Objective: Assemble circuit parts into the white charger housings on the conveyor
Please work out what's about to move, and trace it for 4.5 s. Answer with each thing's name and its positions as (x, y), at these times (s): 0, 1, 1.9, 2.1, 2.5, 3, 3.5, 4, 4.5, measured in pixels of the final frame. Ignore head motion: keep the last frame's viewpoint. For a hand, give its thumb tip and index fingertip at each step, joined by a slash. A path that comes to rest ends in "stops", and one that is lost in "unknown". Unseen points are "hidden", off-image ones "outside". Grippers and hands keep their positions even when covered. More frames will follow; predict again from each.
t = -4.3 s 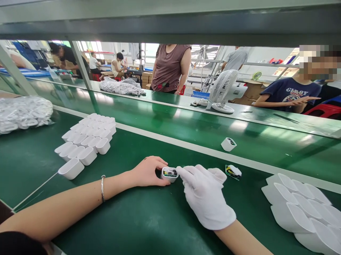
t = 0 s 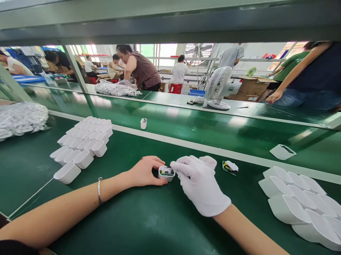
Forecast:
black tweezers: hidden (172, 168) (174, 169) (175, 169) (173, 170) (176, 169) (179, 170) (177, 173) (180, 171)
right hand: (182, 166)/(172, 169) (182, 166)/(176, 172) (180, 166)/(177, 173) (180, 166)/(178, 174) (182, 166)/(181, 175) (179, 167)/(178, 172) (181, 168)/(179, 171) (184, 173)/(170, 174) (189, 180)/(163, 173)

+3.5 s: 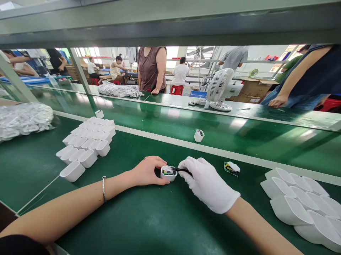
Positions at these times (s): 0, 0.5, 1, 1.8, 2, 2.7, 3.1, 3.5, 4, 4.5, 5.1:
white charger housing with circuit inside: (168, 173) (168, 173) (168, 174) (169, 173) (168, 173) (165, 156) (163, 146) (183, 130) (174, 119) stops
black tweezers: (181, 170) (179, 174) (183, 172) (187, 169) (193, 167) (199, 171) stops
white charger housing: (103, 148) (103, 148) (103, 148) (103, 148) (103, 148) (103, 148) (102, 151) (104, 151) (130, 158) (160, 167) (188, 177)
circuit board with white cap: (232, 168) (232, 168) (232, 168) (232, 168) (232, 168) (232, 168) (232, 168) (232, 168) (231, 172) (241, 173) (240, 167)
left hand: (168, 182)/(169, 177) (168, 181)/(168, 177) (168, 181)/(169, 176) (168, 181)/(168, 177) (168, 182)/(168, 177) (154, 160)/(154, 148) (124, 147)/(124, 141) (119, 149)/(123, 141) (156, 171)/(166, 158) (158, 172)/(168, 163) (172, 179)/(180, 152)
right hand: (184, 168)/(181, 172) (186, 173)/(172, 174) (191, 180)/(165, 173) (192, 171)/(180, 155) (198, 167)/(194, 167) (176, 153)/(173, 143) (163, 142)/(165, 148) (188, 133)/(194, 125) (229, 170)/(228, 158) (229, 169)/(231, 166) (223, 173)/(224, 166)

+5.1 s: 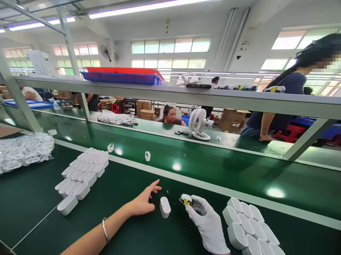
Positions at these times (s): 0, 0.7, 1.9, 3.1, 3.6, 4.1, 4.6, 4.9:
black tweezers: (172, 198) (172, 198) (172, 198) (172, 198) (172, 198) (180, 199) (167, 207) (164, 205)
white charger housing: (165, 207) (161, 213) (162, 218) (165, 223) (163, 217) stops
circuit board with white cap: (185, 200) (169, 210) (165, 210) (165, 213) (163, 213) (162, 210) stops
left hand: (152, 210)/(161, 183) (160, 222)/(169, 205) (160, 224)/(170, 210) (167, 227)/(175, 213) (158, 222)/(169, 203) (161, 219)/(166, 205) (161, 224)/(166, 213) (161, 224)/(167, 215)
right hand: (185, 203)/(189, 197) (176, 222)/(168, 207) (173, 221)/(163, 209) (164, 212)/(163, 205) (179, 202)/(179, 191) (189, 211)/(182, 200) (181, 212)/(170, 207) (178, 214)/(167, 206)

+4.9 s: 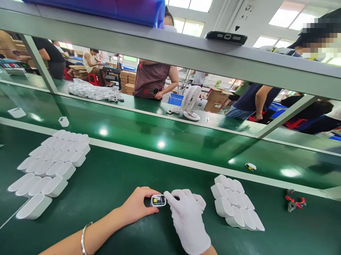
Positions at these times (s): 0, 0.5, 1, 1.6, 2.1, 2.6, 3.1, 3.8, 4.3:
black tweezers: (163, 196) hidden hidden (163, 197) (169, 195) (176, 197) stops
white charger housing: (158, 201) (157, 200) (159, 206) (159, 206) (158, 208) (160, 212) (191, 195) (160, 212) (154, 204)
left hand: (157, 209)/(163, 199) (158, 209)/(163, 199) (157, 209)/(164, 200) (157, 209)/(163, 199) (158, 209)/(163, 198) (155, 205)/(159, 176) (152, 198)/(160, 184) (161, 207)/(162, 199) (156, 194)/(156, 191)
right hand: (176, 198)/(164, 192) (176, 198)/(162, 193) (174, 197)/(163, 194) (174, 198)/(163, 193) (180, 197)/(171, 195) (160, 197)/(157, 186) (189, 178)/(184, 179) (163, 191)/(161, 199) (157, 196)/(156, 198)

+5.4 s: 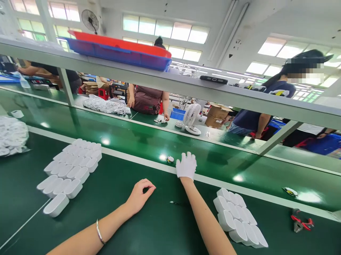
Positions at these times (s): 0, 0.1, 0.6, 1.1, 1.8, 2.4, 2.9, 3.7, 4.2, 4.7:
white charger housing: (56, 205) (56, 205) (56, 205) (110, 211) (151, 208) (151, 213) (151, 215) (151, 220) (161, 220) (162, 217)
circuit board with white cap: (170, 159) (166, 159) (157, 203) (159, 216) (169, 208) (158, 210) (157, 211) (159, 220) (167, 224) (164, 223)
left hand: (155, 185)/(156, 190) (155, 184)/(156, 189) (128, 198)/(128, 193) (105, 215)/(109, 206) (151, 214)/(151, 202) (153, 208)/(153, 204) (154, 211)/(155, 207) (157, 226)/(157, 209) (163, 243)/(165, 204) (165, 232)/(167, 208)
right hand: (178, 159)/(179, 153) (168, 158)/(170, 153) (156, 204)/(155, 195) (165, 219)/(159, 202) (175, 215)/(172, 203) (161, 220)/(155, 208) (162, 213)/(158, 206) (160, 228)/(162, 198) (159, 231)/(157, 202) (158, 219)/(161, 212)

